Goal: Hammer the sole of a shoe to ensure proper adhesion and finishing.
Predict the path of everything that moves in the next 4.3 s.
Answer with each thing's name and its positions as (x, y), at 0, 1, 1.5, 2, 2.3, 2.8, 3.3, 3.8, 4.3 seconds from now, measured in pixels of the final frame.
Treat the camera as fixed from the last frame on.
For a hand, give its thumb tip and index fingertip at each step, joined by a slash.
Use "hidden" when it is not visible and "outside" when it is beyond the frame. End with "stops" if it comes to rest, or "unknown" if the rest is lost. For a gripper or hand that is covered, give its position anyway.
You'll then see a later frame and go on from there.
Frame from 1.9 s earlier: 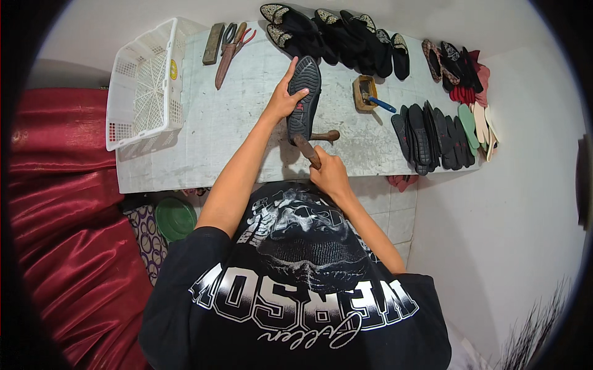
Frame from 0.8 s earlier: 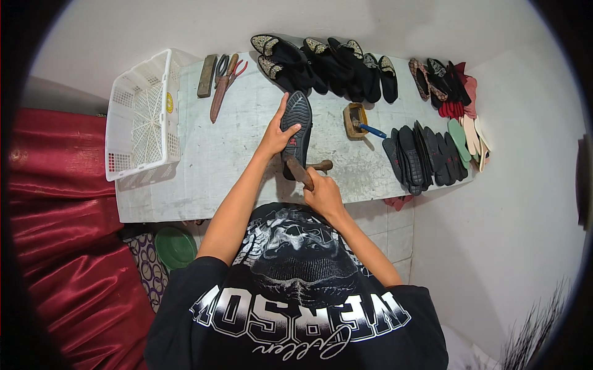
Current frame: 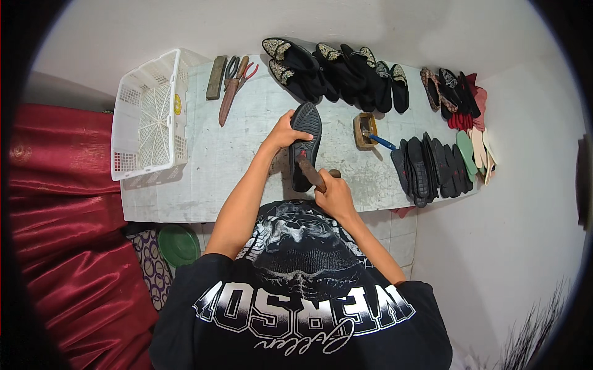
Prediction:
black shoe with ribbed sole: (305, 146) (306, 146) (305, 148) (304, 154) (304, 157) (302, 158) (304, 155) (305, 158) (304, 162)
left hand: (311, 138)/(303, 117) (311, 140)/(308, 111) (310, 143)/(306, 114) (310, 148)/(305, 118) (310, 153)/(305, 124) (302, 160)/(298, 130) (316, 168)/(297, 143) (316, 176)/(295, 150) (315, 181)/(289, 154)

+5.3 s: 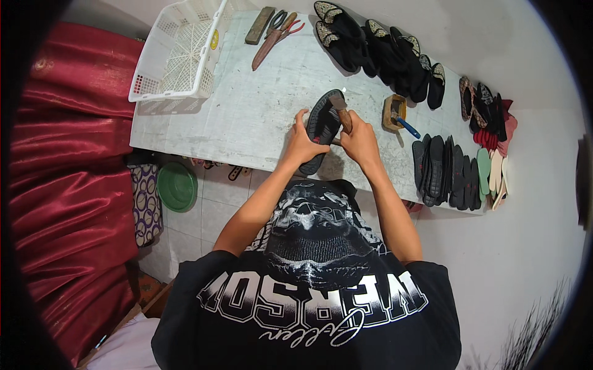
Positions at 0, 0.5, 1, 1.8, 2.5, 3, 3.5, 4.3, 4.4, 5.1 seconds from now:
wooden-handled hammer: (342, 113) (350, 108) (337, 116) (332, 141) (344, 130) (345, 108) (335, 136) (342, 144) (347, 140) (347, 112)
left hand: (328, 149)/(306, 112) (331, 140)/(313, 98) (334, 137)/(313, 97) (330, 143)/(312, 99) (333, 144)/(318, 98) stops
right hand: (345, 131)/(347, 121) (348, 125)/(349, 117) (336, 133)/(340, 121) (339, 157)/(340, 146) (344, 147)/(346, 138) (344, 127)/(349, 120) (337, 153)/(341, 144) (341, 157)/(344, 150) (342, 154)/(344, 146) (342, 128)/(346, 121)

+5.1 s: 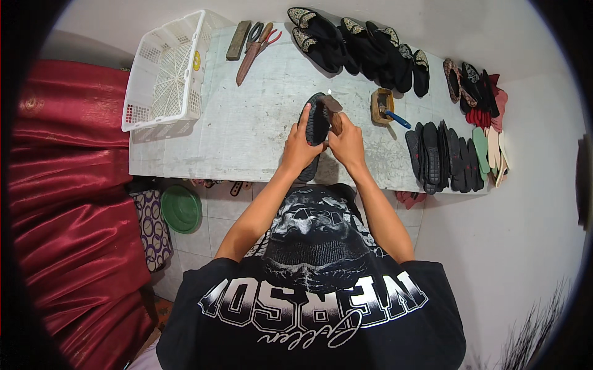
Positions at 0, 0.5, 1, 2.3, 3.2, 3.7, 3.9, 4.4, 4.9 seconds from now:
black shoe with ribbed sole: (316, 130) (315, 131) (315, 131) (315, 124) (318, 104) stops
wooden-handled hammer: (334, 113) (326, 134) (325, 148) (334, 147) (326, 160) (326, 159) (321, 162) (323, 154) (322, 150)
left hand: (325, 145)/(306, 103) (324, 146)/(307, 104) (320, 148)/(305, 104) (315, 124)/(311, 93) (320, 102)/(305, 69) (321, 102)/(303, 70) stops
right hand: (331, 129)/(334, 122) (329, 149)/(333, 142) (327, 163)/(328, 148) (329, 160)/(333, 155) (327, 175)/(331, 169) (327, 176)/(332, 168) (326, 177)/(329, 168) (327, 172)/(330, 161) (326, 168)/(328, 156)

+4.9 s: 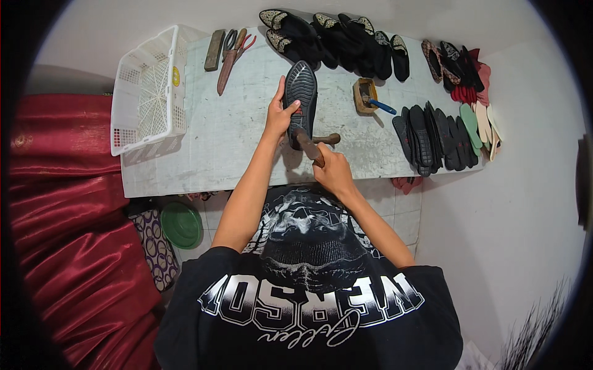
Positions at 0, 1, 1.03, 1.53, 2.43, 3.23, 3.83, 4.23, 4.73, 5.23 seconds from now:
black shoe with ribbed sole: (300, 104) (301, 112) (302, 112) (301, 111) (302, 125) (300, 130) stops
wooden-handled hammer: (310, 148) (311, 137) (311, 136) (313, 136) (311, 137) (308, 125) (315, 108) (318, 101) (313, 123) (313, 141)
left hand: (301, 103)/(284, 75) (301, 113)/(286, 86) (300, 113)/(285, 86) (312, 138)/(280, 97) (310, 157)/(281, 113) (308, 162)/(278, 121) (309, 163)/(278, 121) unknown
right hand: (317, 165)/(317, 153) (319, 154)/(320, 144) (319, 153)/(320, 144) (319, 152)/(318, 141) (321, 146)/(320, 138) (319, 140)/(317, 128) (324, 125)/(324, 116) (325, 117)/(325, 109) (322, 137)/(322, 128) (324, 154)/(324, 144)

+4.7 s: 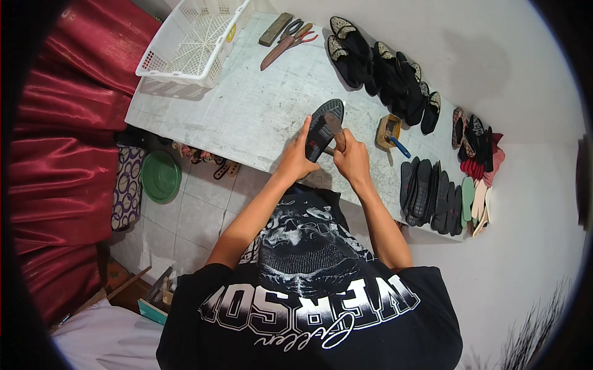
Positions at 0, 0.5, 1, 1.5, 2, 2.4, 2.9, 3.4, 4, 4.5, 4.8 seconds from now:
wooden-handled hammer: (336, 131) (328, 148) (331, 157) (347, 146) (353, 121) (350, 124) (337, 139) (331, 148) (325, 151) (328, 144) (328, 134)
right hand: (338, 148)/(342, 140) (333, 163)/(337, 155) (335, 172)/(338, 162) (344, 160)/(347, 155) (352, 137)/(354, 127) (349, 141)/(350, 131) (338, 152)/(339, 146) (333, 165)/(332, 152) (331, 168)/(330, 157) (331, 158)/(332, 151) (331, 151)/(333, 142)

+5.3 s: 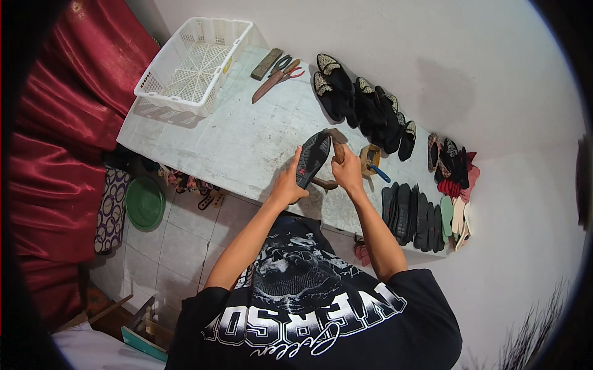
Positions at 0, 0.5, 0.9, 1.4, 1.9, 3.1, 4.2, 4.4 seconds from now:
black shoe with ribbed sole: (311, 162) (309, 162) (308, 162) (313, 155) (316, 151) (317, 154) (321, 142) (320, 141)
wooden-handled hammer: (337, 144) (339, 155) (332, 173) (330, 177) (331, 174) (315, 193) (312, 195) (307, 193)
left hand: (305, 192)/(298, 144) (304, 193)/(296, 145) (302, 191)/(294, 145) (309, 185)/(301, 138) (320, 168)/(308, 128) (326, 142)/(318, 145) (329, 128)/(321, 128) (328, 127)/(319, 128)
right hand: (334, 160)/(337, 155) (335, 170)/(337, 162) (326, 185)/(330, 180) (324, 190)/(329, 184) (329, 187)/(330, 180) (307, 201)/(312, 196) (307, 207)/(312, 203) (303, 205)/(308, 203)

